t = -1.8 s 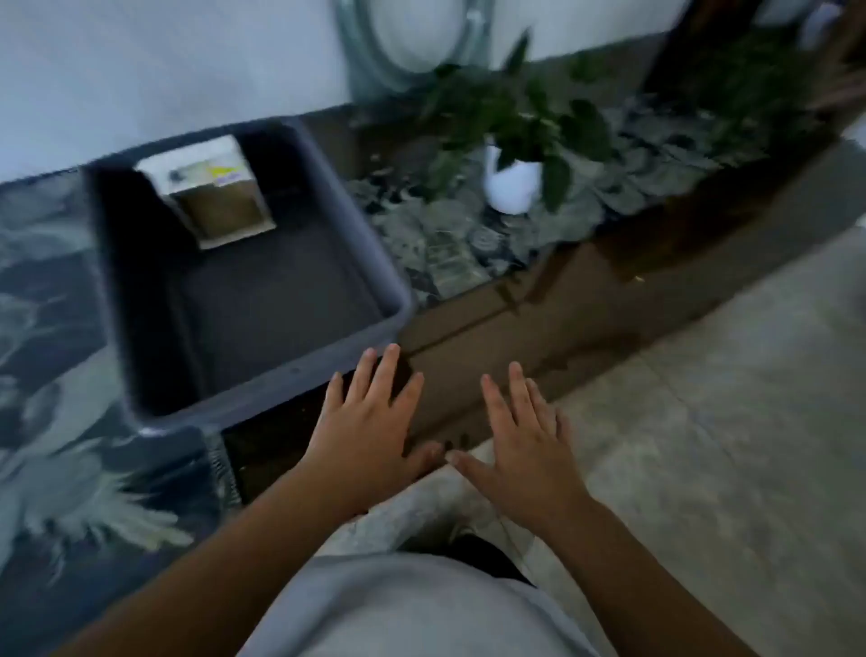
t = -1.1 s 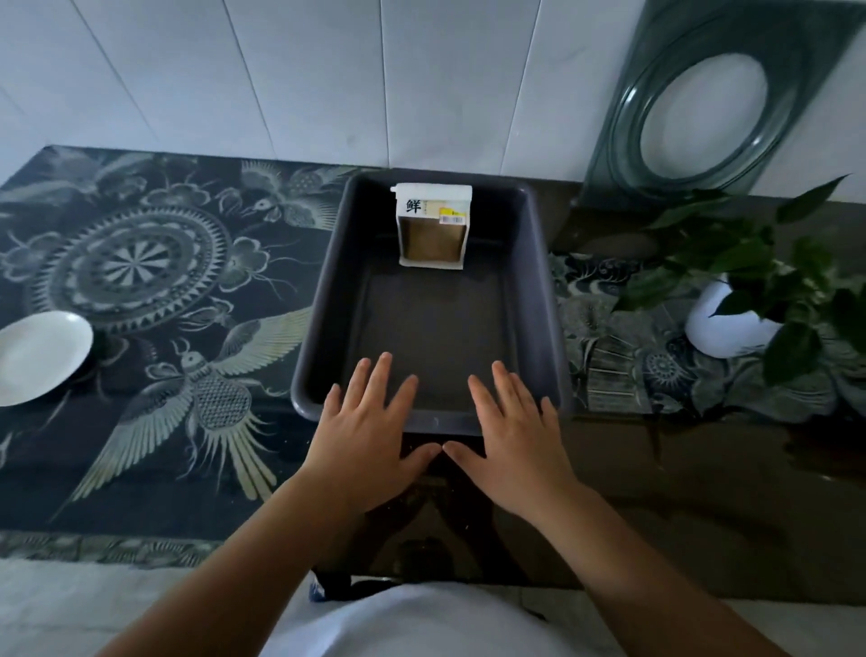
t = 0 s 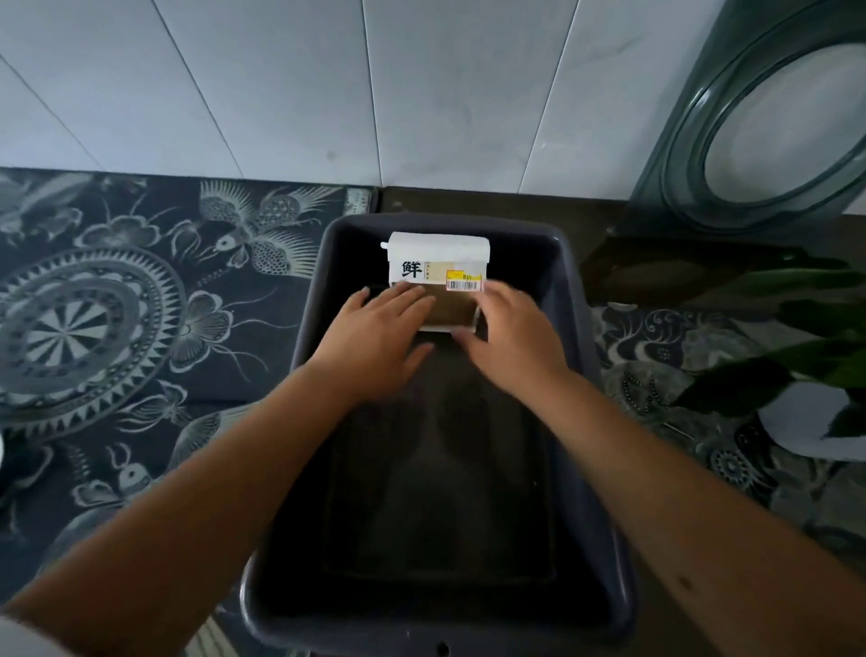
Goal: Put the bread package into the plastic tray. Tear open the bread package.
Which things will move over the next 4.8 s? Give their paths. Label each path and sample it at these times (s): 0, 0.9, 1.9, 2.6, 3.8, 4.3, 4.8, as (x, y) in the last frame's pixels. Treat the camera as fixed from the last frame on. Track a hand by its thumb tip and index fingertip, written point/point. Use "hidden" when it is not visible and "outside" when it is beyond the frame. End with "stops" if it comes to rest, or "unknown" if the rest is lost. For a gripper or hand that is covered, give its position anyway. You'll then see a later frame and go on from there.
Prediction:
white paper bread bag: (438, 276) (435, 283) (437, 550) (439, 557) (437, 596) stops
left hand: (427, 346)/(427, 295) (401, 260)/(415, 246) (389, 579)/(412, 538) (351, 596)/(380, 588) (392, 601)/(386, 588) (375, 585)/(405, 563) (400, 627)/(407, 599)
right hand: (455, 332)/(473, 294) (462, 262)/(456, 248) (464, 569)/(463, 546) (482, 582)/(488, 574) (482, 602)/(491, 607) (496, 580)/(491, 609) (472, 640)/(460, 582)

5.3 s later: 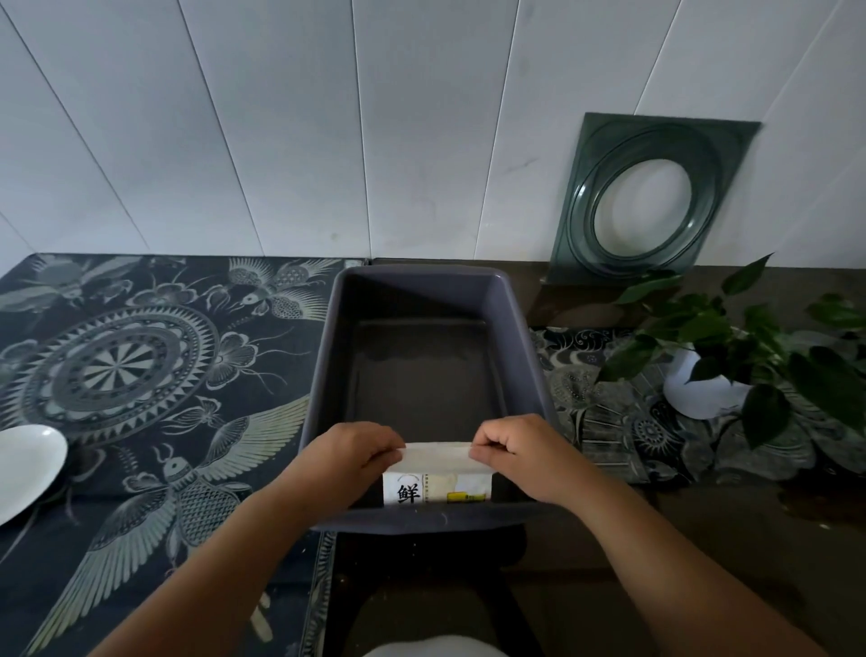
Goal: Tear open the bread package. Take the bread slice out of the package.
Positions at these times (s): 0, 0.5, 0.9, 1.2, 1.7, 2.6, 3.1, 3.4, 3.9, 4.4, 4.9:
white paper bread bag: (437, 474) (454, 471) (436, 430) (439, 433) (440, 440) (440, 464) (436, 411) (450, 424) (454, 418) (432, 409) (432, 409)
stack of bread slices: hidden (433, 449) (433, 449) (433, 449) (433, 449) hidden hidden hidden hidden (435, 389) (457, 393)
left hand: (395, 450)/(403, 448) (422, 494)/(425, 484) (398, 487)/(413, 483) (415, 472)/(439, 434) (376, 490)/(374, 450) (392, 449)/(403, 444) (376, 453)/(394, 450) (413, 470)/(413, 440) (422, 433)/(422, 376) (443, 430)/(418, 332) (431, 356)/(446, 345)
right hand: (467, 448)/(473, 462) (471, 438)/(472, 453) (453, 386)/(454, 371) (453, 484)/(454, 445) (513, 484)/(511, 442) (414, 432)/(415, 428) (396, 457)/(406, 445) (401, 444)/(402, 430) (416, 456)/(420, 441) (451, 385)/(443, 372) (498, 365)/(483, 345)

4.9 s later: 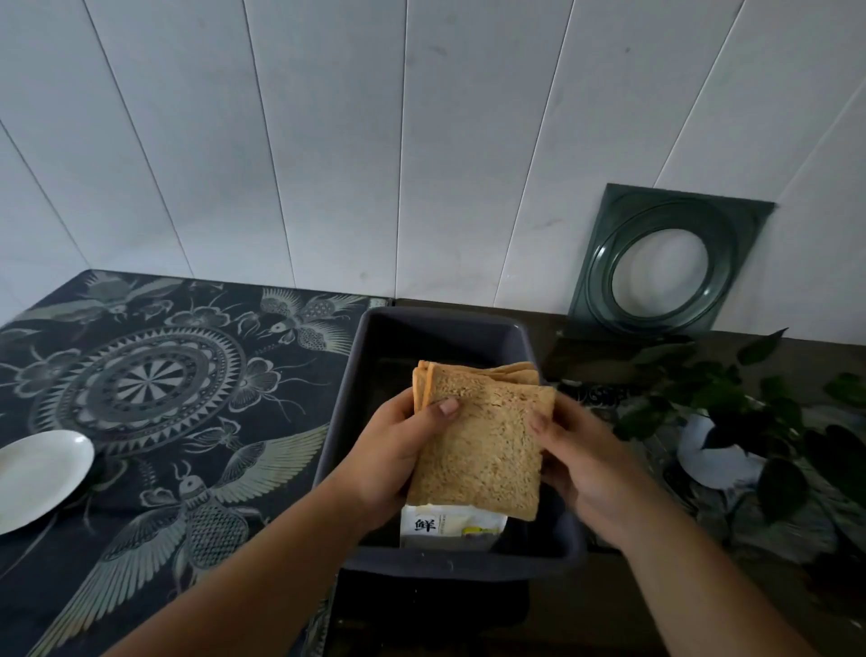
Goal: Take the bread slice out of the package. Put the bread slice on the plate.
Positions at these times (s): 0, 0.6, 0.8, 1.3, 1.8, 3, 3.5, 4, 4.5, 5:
stack of bread slices: (479, 442) (522, 534) (516, 574) outside hidden hidden hidden outside outside outside
left hand: (456, 404)/(469, 394) (484, 514)/(470, 502) (467, 560)/(458, 545) outside unknown
right hand: (519, 419)/(504, 397) (544, 498)/(521, 489) (533, 527)/(503, 515) outside unknown

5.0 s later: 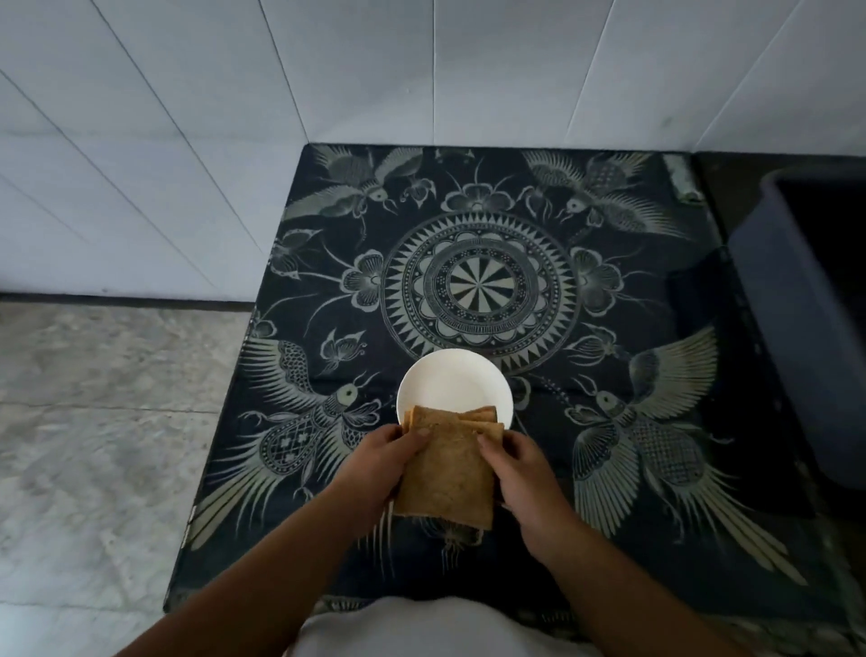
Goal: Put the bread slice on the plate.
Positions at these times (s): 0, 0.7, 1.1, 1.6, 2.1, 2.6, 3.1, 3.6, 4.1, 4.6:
stack of bread slices: (449, 466) (454, 372) (455, 373) (456, 379) (456, 387) (455, 397) stops
left hand: (428, 430)/(428, 433) (437, 374)/(432, 354) (439, 381)/(417, 354) (441, 396)/(425, 361) (441, 417)/(417, 381) (439, 438)/(423, 403) (432, 445)/(416, 409) (445, 425)/(419, 387) (441, 431)/(423, 395) (447, 408)/(410, 338)
right hand: (476, 432)/(474, 433) (465, 370)/(478, 355) (465, 376)/(485, 360) (467, 387)/(484, 366) (466, 405)/(498, 381) (461, 434)/(489, 401) (468, 437)/(485, 408) (449, 427)/(480, 394) (455, 426)/(481, 396) (451, 416)/(494, 351)

